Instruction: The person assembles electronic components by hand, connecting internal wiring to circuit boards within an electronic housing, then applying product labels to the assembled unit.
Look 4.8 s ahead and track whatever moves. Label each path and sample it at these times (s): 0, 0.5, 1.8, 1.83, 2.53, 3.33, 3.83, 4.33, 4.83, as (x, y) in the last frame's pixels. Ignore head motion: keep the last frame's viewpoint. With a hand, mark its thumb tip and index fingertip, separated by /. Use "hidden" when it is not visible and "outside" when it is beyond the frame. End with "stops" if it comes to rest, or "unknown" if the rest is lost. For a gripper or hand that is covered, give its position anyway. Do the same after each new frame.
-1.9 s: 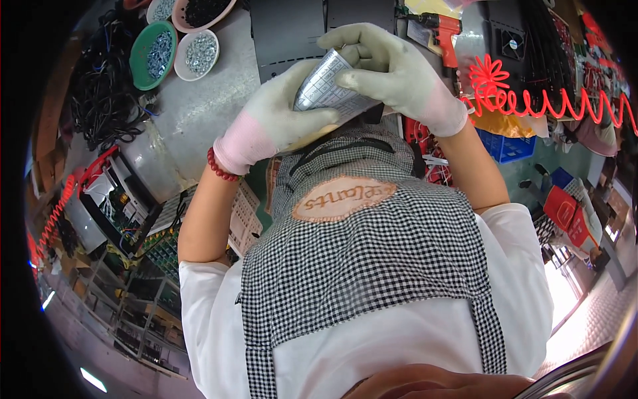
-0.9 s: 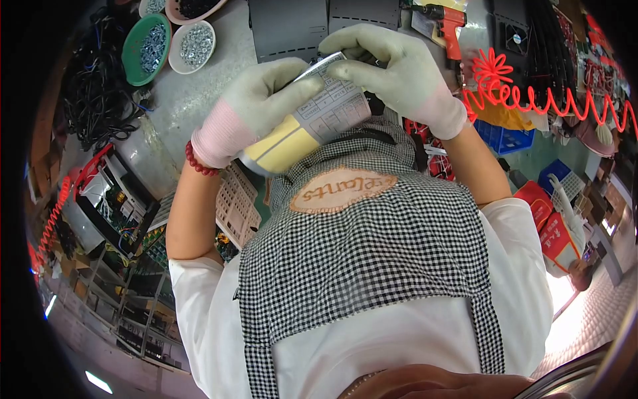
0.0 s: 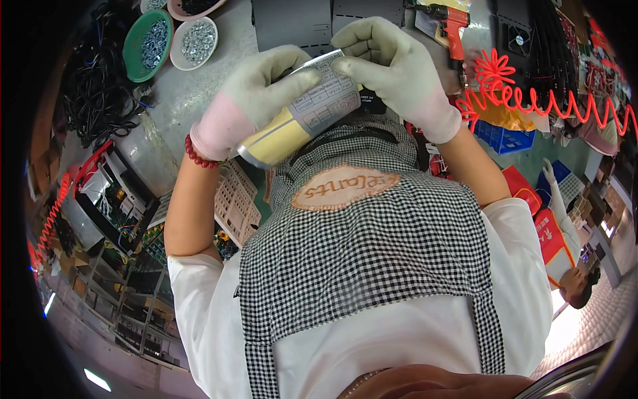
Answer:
yellow sheet of silver labels: (303, 115) (304, 116) (309, 115) (314, 116) (324, 119) (320, 128) (309, 110) (313, 58) (401, 15)
silver product label: hidden hidden outside outside outside outside outside outside (284, 0)
left hand: (316, 81)/(316, 75) (315, 77)/(309, 70) (286, 91)/(288, 96) (292, 94)/(293, 99) (303, 99)/(305, 104) (298, 110)/(301, 113) (274, 94)/(284, 97) (257, 45)/(275, 44) (265, 33)/(262, 38)
right hand: (341, 66)/(339, 46) (342, 69)/(334, 50) outside outside outside outside outside (342, 49)/(335, 44) (418, 36)/(406, 28)

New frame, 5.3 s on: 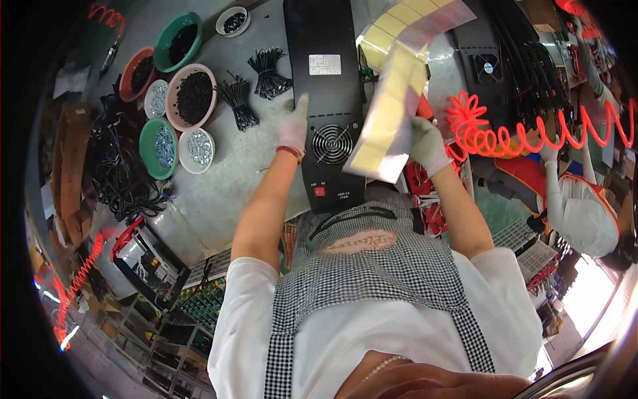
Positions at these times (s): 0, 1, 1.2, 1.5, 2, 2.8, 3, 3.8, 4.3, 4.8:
yellow sheet of silver labels: (391, 112) (338, 55) (349, 1) outside (382, 75) (423, 121) (466, 87) (405, 90) (389, 58) (301, 83)
black panel with fan grille: (326, 92) outside outside outside outside stops
black panel with fan grille: hidden hidden (383, 66) (364, 50) (372, 43) (389, 30) (389, 30) hidden hidden hidden
black panel with fan grille: (478, 45) (478, 45) (478, 45) (478, 45) (478, 45) (470, 33) (471, 26) (491, 30) (415, 6) (360, 66)
silver product label: (324, 65) hidden hidden hidden outside stops
left hand: (306, 97)/(306, 99) (309, 67)/(307, 55) (286, 20)/(288, 14) (278, 7)/(289, 5) (326, 56)/(337, 45) (406, 133)/(409, 114) (462, 82)/(465, 70) (372, 106)/(372, 87) (368, 64)/(373, 52) (277, 83)/(278, 72)
right hand: (410, 126)/(400, 115) (377, 44)/(357, 40) outside outside (414, 88)/(406, 81) (480, 65)/(502, 66) (485, 65)/(496, 63) (492, 73)/(493, 63) (442, 89)/(443, 78) (361, 111)/(374, 82)

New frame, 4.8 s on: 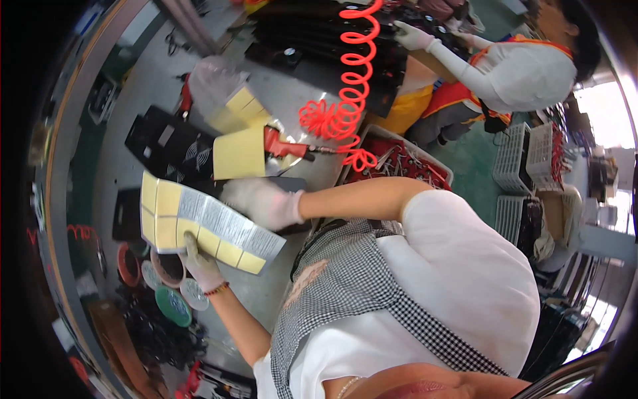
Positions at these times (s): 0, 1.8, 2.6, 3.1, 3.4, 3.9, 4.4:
yellow sheet of silver labels: (204, 224) (251, 254) (252, 280) (255, 287) (266, 275) (298, 258) (299, 256)
black panel with fan grille: (214, 192) (201, 243) stops
silver product label: hidden hidden hidden hidden hidden (242, 159) (239, 186)
left hand: (191, 237)/(189, 228) (255, 257)/(232, 233) (234, 269)/(228, 256) (235, 263)/(241, 256) (250, 273)/(260, 264) (279, 259)/(283, 256) (282, 260)/(288, 259)
right hand: (239, 215)/(233, 189) (237, 242)/(220, 221) (237, 250)/(229, 238) (242, 246)/(232, 245) (263, 241)/(253, 242) (246, 153)/(248, 150) (239, 181)/(239, 175)

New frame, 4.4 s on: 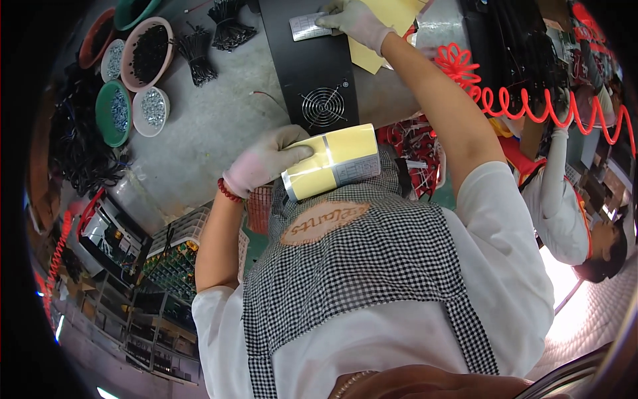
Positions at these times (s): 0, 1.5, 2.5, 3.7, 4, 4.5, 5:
yellow sheet of silver labels: (331, 162) (316, 131) (300, 126) (377, 117) (318, 121) (257, 105) (272, 116)
black panel with fan grille: (315, 58) (315, 58) outside outside outside hidden hidden
black panel with fan grille: hidden hidden outside outside (417, 7) (304, 26) (292, 13)
silver product label: (310, 27) (311, 24) outside hidden hidden hidden hidden
yellow backing sheet: (379, 35) (376, 15) (369, 15) stops
left hand: (309, 152)/(311, 152) (293, 126)/(293, 122) (246, 140)/(249, 131) (332, 115)/(329, 108) (252, 121)/(260, 109) (208, 91)/(218, 86) (216, 91)/(230, 88)
right hand: (318, 24)/(324, 19) (351, 24)/(356, 25) outside (504, 42)/(506, 26) (441, 30)/(437, 10) (326, 60)/(335, 49) (336, 64)/(357, 43)

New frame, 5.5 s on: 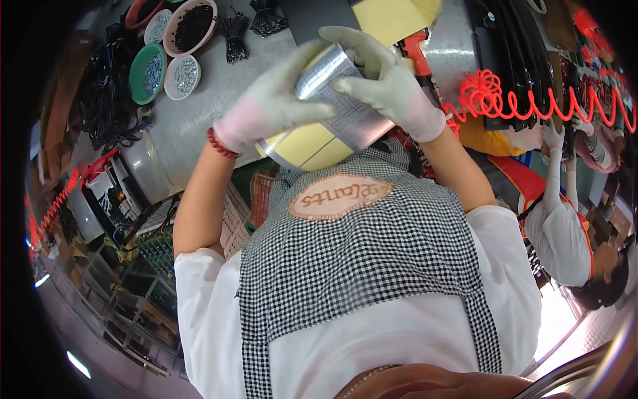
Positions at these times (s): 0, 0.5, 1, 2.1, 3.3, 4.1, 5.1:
yellow sheet of silver labels: (324, 112) (324, 91) (316, 103) (307, 134) (336, 140) (336, 145) (326, 106)
black panel with fan grille: (317, 15) (317, 15) (317, 15) (317, 15) (317, 15) (317, 15) outside
silver product label: hidden hidden hidden hidden (320, 16) (321, 13) outside
left hand: (330, 108)/(322, 44) (322, 106)/(314, 63) (312, 111)/(312, 83) (287, 108)/(317, 108) (326, 118)/(321, 117) (325, 123)/(321, 121) (287, 86)/(293, 86)
right hand: (337, 82)/(328, 35) (341, 86)/(339, 56) (336, 93)/(336, 71) (346, 101)/(342, 92) (326, 10)/(332, 3) outside (372, 12)/(379, 10)

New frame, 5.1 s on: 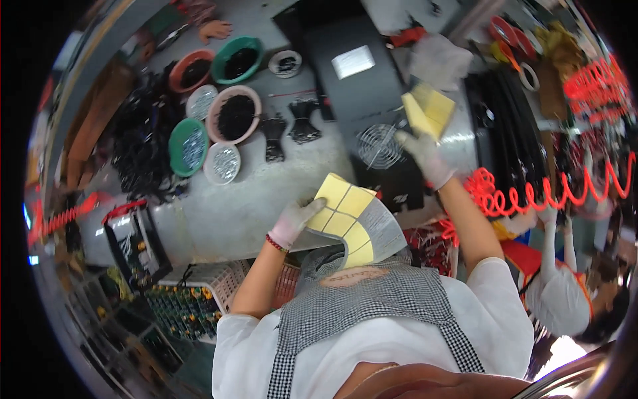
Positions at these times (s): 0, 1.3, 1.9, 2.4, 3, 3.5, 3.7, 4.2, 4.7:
yellow sheet of silver labels: (354, 219) (339, 233) (358, 227) (364, 225) (359, 216) (387, 205) (390, 196) (353, 192) (336, 199)
black panel with fan grille: (361, 95) (389, 67) (389, 67) (389, 67) (389, 67) (389, 67) (389, 67) (389, 67) hidden
black panel with fan grille: hidden hidden hidden hidden (526, 137) (524, 136) (520, 142) (468, 148) (417, 150)
silver product label: (353, 62) hidden (373, 36) (373, 36) (373, 36) (373, 36) (373, 36) hidden hidden
left hand: (324, 200)/(327, 197) (330, 234)/(325, 161) (352, 234)/(348, 189) (364, 229)/(363, 218) (360, 215)/(357, 208) (389, 206)/(380, 198) (390, 198)/(380, 191) (353, 195)/(343, 166) (327, 199)/(326, 177)
right hand: (396, 135)/(401, 128) (363, 237)/(364, 171) (369, 228)/(379, 193) (468, 121)/(463, 116) (547, 177)/(540, 187) (526, 181)/(525, 183) (515, 203)/(515, 191) (452, 234)/(450, 214) (408, 235)/(406, 215)

